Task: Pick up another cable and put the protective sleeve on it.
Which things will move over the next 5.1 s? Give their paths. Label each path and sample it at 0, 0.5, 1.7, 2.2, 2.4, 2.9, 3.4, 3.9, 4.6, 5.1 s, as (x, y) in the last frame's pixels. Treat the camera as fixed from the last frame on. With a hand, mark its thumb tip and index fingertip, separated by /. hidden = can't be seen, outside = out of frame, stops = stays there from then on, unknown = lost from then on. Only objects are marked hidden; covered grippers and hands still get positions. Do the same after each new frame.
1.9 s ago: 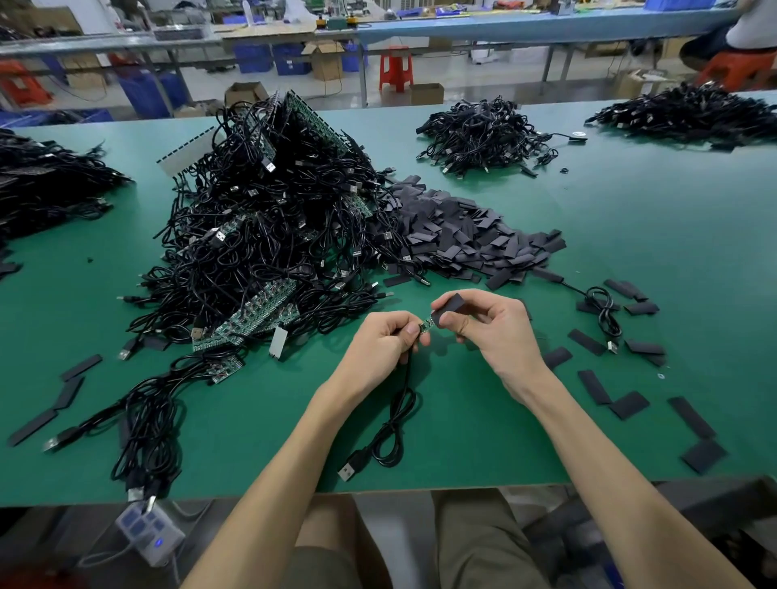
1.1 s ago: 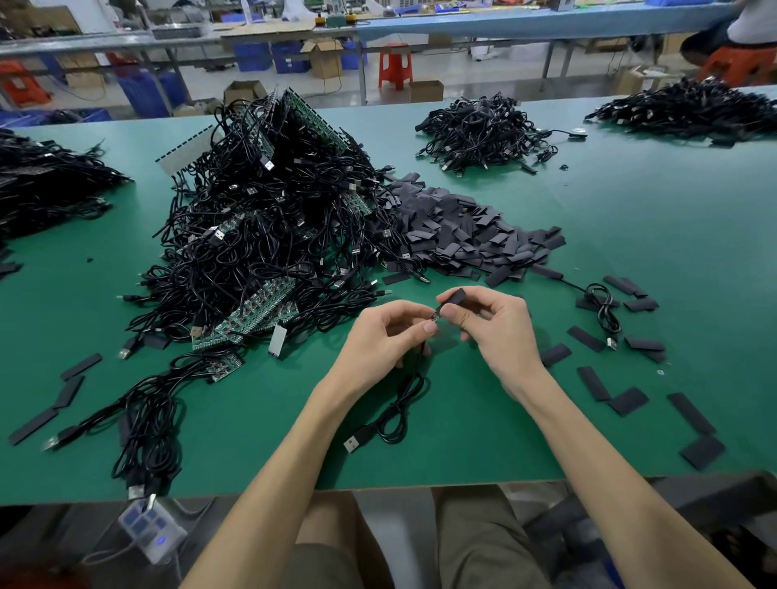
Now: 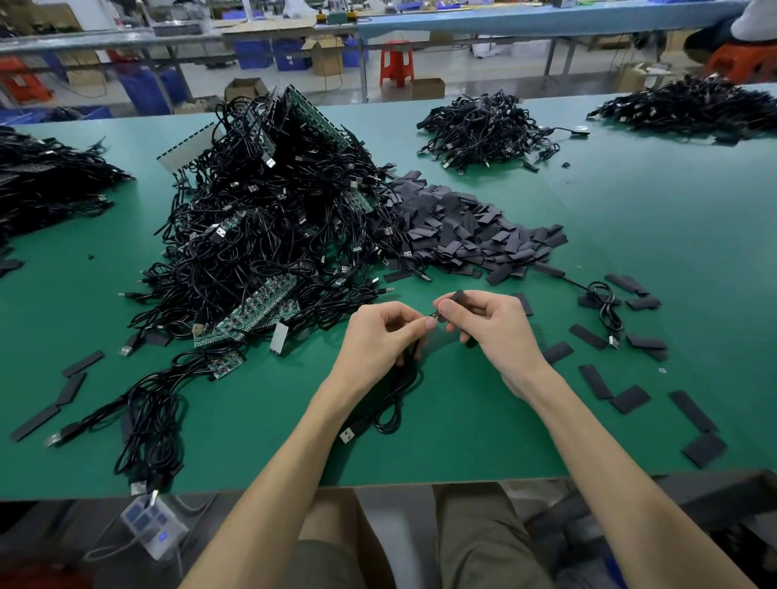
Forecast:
black USB cable with circuit board: (395, 397) (394, 394) (389, 397) (390, 399) (391, 398) (392, 394) (391, 394) (391, 394) (433, 368) (429, 320)
dark gray protective sleeve: (453, 301) (452, 301) (451, 299) (453, 300) (452, 299) (452, 300) (447, 302) (447, 303) (482, 276) (417, 261)
left hand: (432, 319)/(425, 334) (433, 323)/(427, 325) (434, 325)/(429, 333) (436, 326)/(432, 334) (436, 326)/(430, 335) (435, 320)/(433, 323) (431, 322)/(425, 328) (431, 321)/(426, 329) (453, 342)/(447, 315) (451, 284)/(456, 280)
right hand: (441, 305)/(437, 308) (441, 308)/(437, 303) (442, 309)/(442, 298) (446, 307)/(444, 295) (444, 308)/(441, 297) (443, 304)/(439, 298) (439, 310)/(434, 305) (435, 312)/(434, 306) (479, 275)/(467, 274) (451, 308)/(439, 308)

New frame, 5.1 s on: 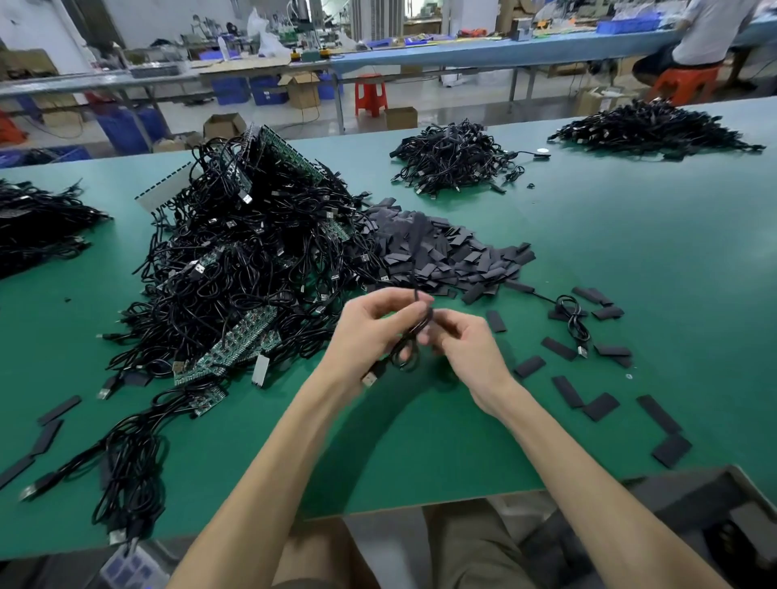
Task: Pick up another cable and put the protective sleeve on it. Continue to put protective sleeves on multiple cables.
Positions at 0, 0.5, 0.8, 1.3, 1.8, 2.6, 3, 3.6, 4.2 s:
black USB cable with circuit board: (406, 344) (566, 323) stops
dark gray protective sleeve: (391, 288) (576, 278) stops
black USB cable with circuit board: hidden hidden hidden (339, 331) (385, 296) (379, 302) (381, 308) stops
black USB cable with circuit board: hidden hidden hidden (317, 332) (367, 302) (360, 308) stops
left hand: (423, 308)/(428, 304) (508, 294)/(517, 277) (372, 309)/(395, 300) (310, 362)/(301, 339) (404, 338)/(394, 314) (394, 329)/(400, 322) (406, 333)/(408, 332) (401, 341)/(403, 331) (401, 347)/(400, 346)
right hand: (428, 330)/(415, 331) (423, 365)/(420, 342) (408, 347)/(396, 343) (408, 340)/(399, 334) (413, 324)/(406, 315) (424, 316)/(409, 327) (410, 331)/(413, 324) (413, 336)/(406, 325) (414, 343)/(410, 334)

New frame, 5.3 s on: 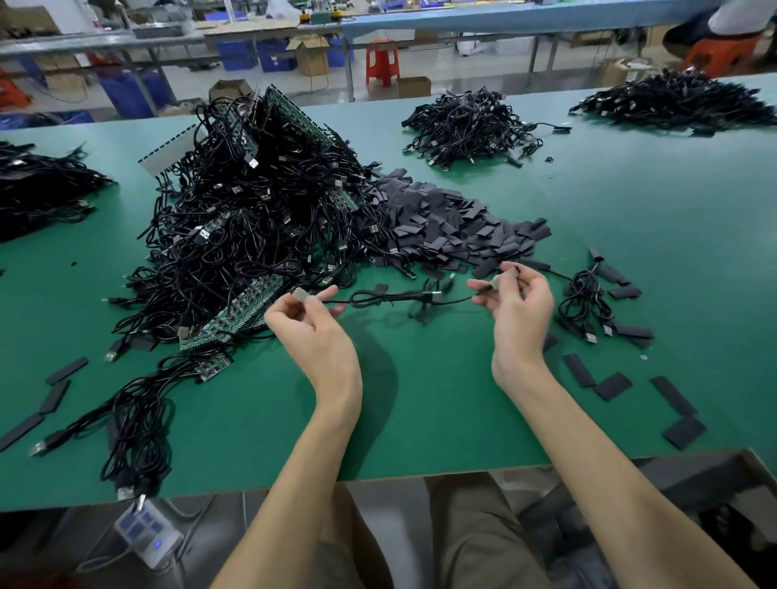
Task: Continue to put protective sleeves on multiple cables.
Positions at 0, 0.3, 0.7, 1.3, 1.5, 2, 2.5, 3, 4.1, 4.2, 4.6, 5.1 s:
black USB cable with circuit board: (430, 299) (430, 313) (437, 332) (436, 330) (432, 334) (423, 349) (429, 355) (424, 348) (389, 321) (388, 321) (391, 320) (353, 322)
black USB cable with circuit board: (370, 298) (379, 313) (353, 314) (301, 328) stops
dark gray protective sleeve: hidden hidden hidden hidden hidden hidden hidden (467, 300) (425, 298) (424, 295) (443, 286) (446, 286)
left hand: (304, 299)/(303, 298) (317, 307)/(302, 280) (412, 319)/(420, 298) (431, 314)/(429, 297) (431, 314)/(431, 312) (446, 322)/(433, 350) (475, 379)/(449, 360) (456, 352)/(444, 350) (404, 304)/(405, 319) (401, 301)/(404, 317) (404, 298)/(413, 317) (415, 308)/(418, 326)
right hand: (511, 275)/(502, 270) (500, 274)/(496, 266) (487, 274)/(483, 265) (450, 283)/(452, 272) (438, 290)/(438, 277) (452, 292)/(487, 261) (442, 298)/(475, 268) (457, 304)/(466, 287) (429, 299)/(422, 288) (424, 300)/(415, 285) (446, 283)/(435, 281) (449, 280)/(439, 283)

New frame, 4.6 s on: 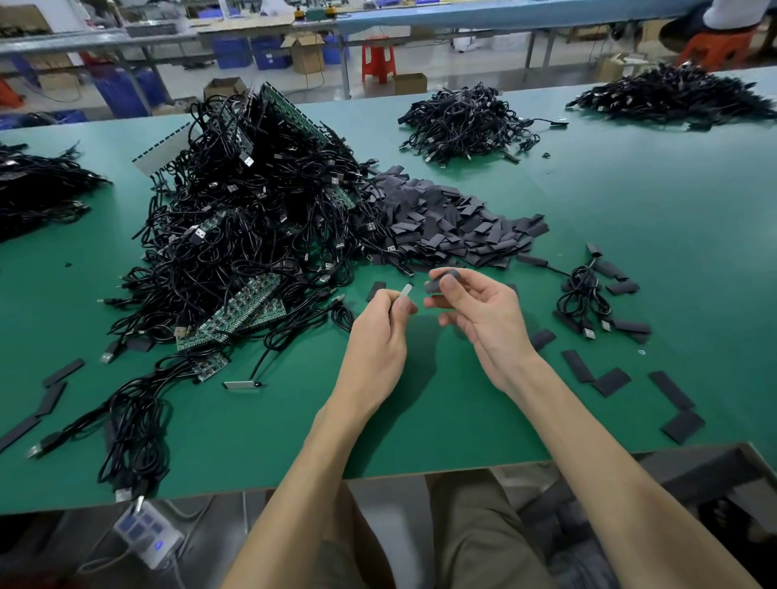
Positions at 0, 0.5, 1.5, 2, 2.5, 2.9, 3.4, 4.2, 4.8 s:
black USB cable with circuit board: (388, 318) (351, 320) (349, 318) (354, 314) (349, 312) (347, 310) (348, 308) (376, 324) (378, 323)
dark gray protective sleeve: (441, 283) (443, 283) (428, 294) (439, 289) (433, 295) stops
left hand: (402, 296)/(411, 314) (413, 305)/(416, 324) (412, 306)/(414, 325) (424, 317)/(428, 321) (413, 310)/(419, 322) (412, 310)/(424, 304) (414, 310)/(416, 305) (414, 312)/(414, 316) (413, 312)/(411, 322)
right hand: (444, 280)/(432, 278) (446, 277)/(437, 280) (425, 296)/(423, 290) (435, 290)/(434, 290) (428, 293)/(423, 297) (424, 297)/(419, 302) (425, 299)/(422, 294) (426, 303)/(418, 299) (427, 303)/(417, 299)

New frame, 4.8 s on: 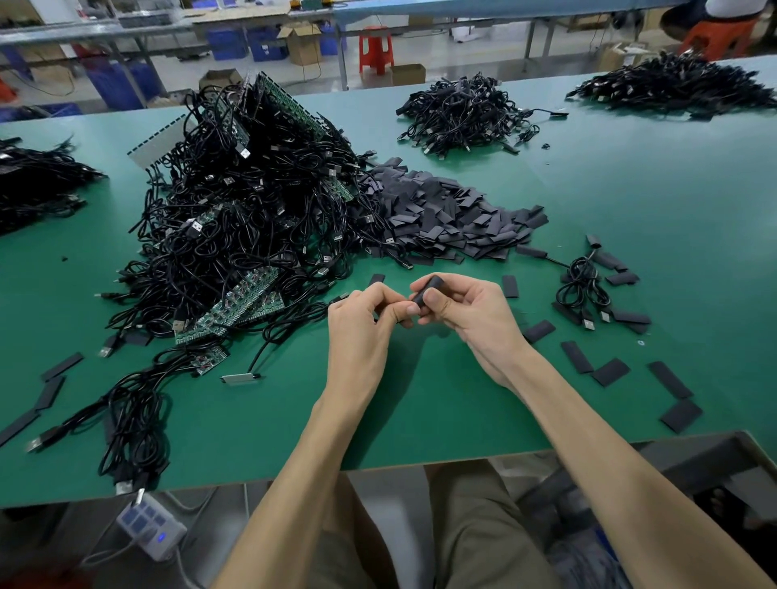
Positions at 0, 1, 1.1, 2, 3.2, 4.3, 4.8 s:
black USB cable with circuit board: (376, 315) (385, 313) (386, 316) (395, 308) (407, 293) (580, 293) (580, 293)
black USB cable with circuit board: (293, 319) (293, 319) (293, 319) (293, 319) (293, 319) (273, 321) (349, 310)
dark gray protective sleeve: (427, 290) (430, 290) (428, 289) (427, 292) (472, 243) (535, 251) (535, 251)
left hand: (412, 303)/(410, 314) (410, 301)/(410, 316) (413, 301)/(408, 313) (394, 309)/(406, 317) (422, 295)/(424, 310) (345, 294)/(334, 269) (361, 313)/(350, 297)
right hand: (426, 294)/(415, 290) (426, 294)/(417, 289) (427, 292)/(413, 287) (422, 294)/(410, 292) (470, 253)/(436, 259) (431, 303)/(417, 289) (428, 300)/(417, 287)

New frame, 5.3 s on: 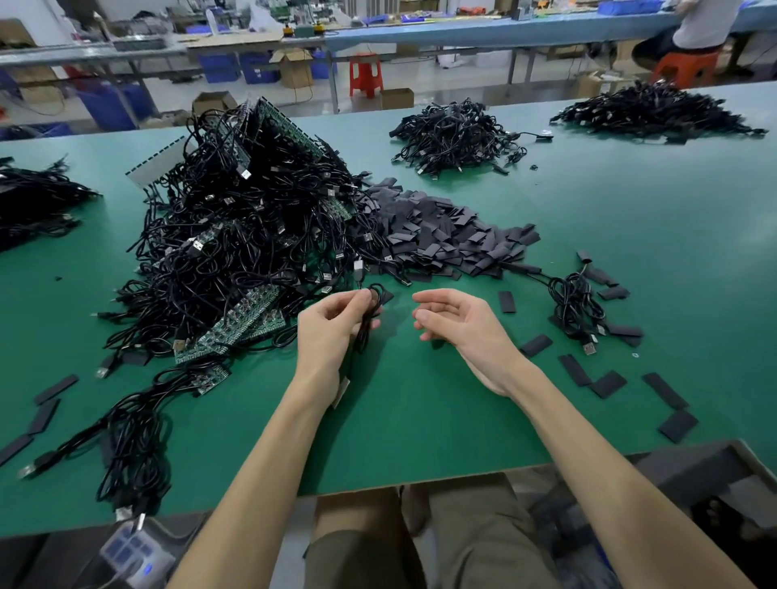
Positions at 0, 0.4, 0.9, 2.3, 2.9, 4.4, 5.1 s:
black USB cable with circuit board: (365, 318) (385, 301) (372, 304) (334, 356) (324, 347) (322, 343) (323, 340)
dark gray protective sleeve: hidden hidden hidden (443, 282) (447, 283) (433, 294) (447, 282)
left hand: (369, 294)/(374, 297) (374, 289)/(378, 295) (345, 288)/(343, 302) (410, 316)/(405, 328) (408, 311)/(407, 318) (408, 306)/(409, 308) (399, 295)/(409, 314)
right hand: (417, 317)/(416, 302) (407, 321)/(403, 314) (413, 322)/(403, 314) (447, 288)/(446, 281) (473, 294)/(460, 263) (422, 295)/(405, 295) (439, 282)/(423, 285)

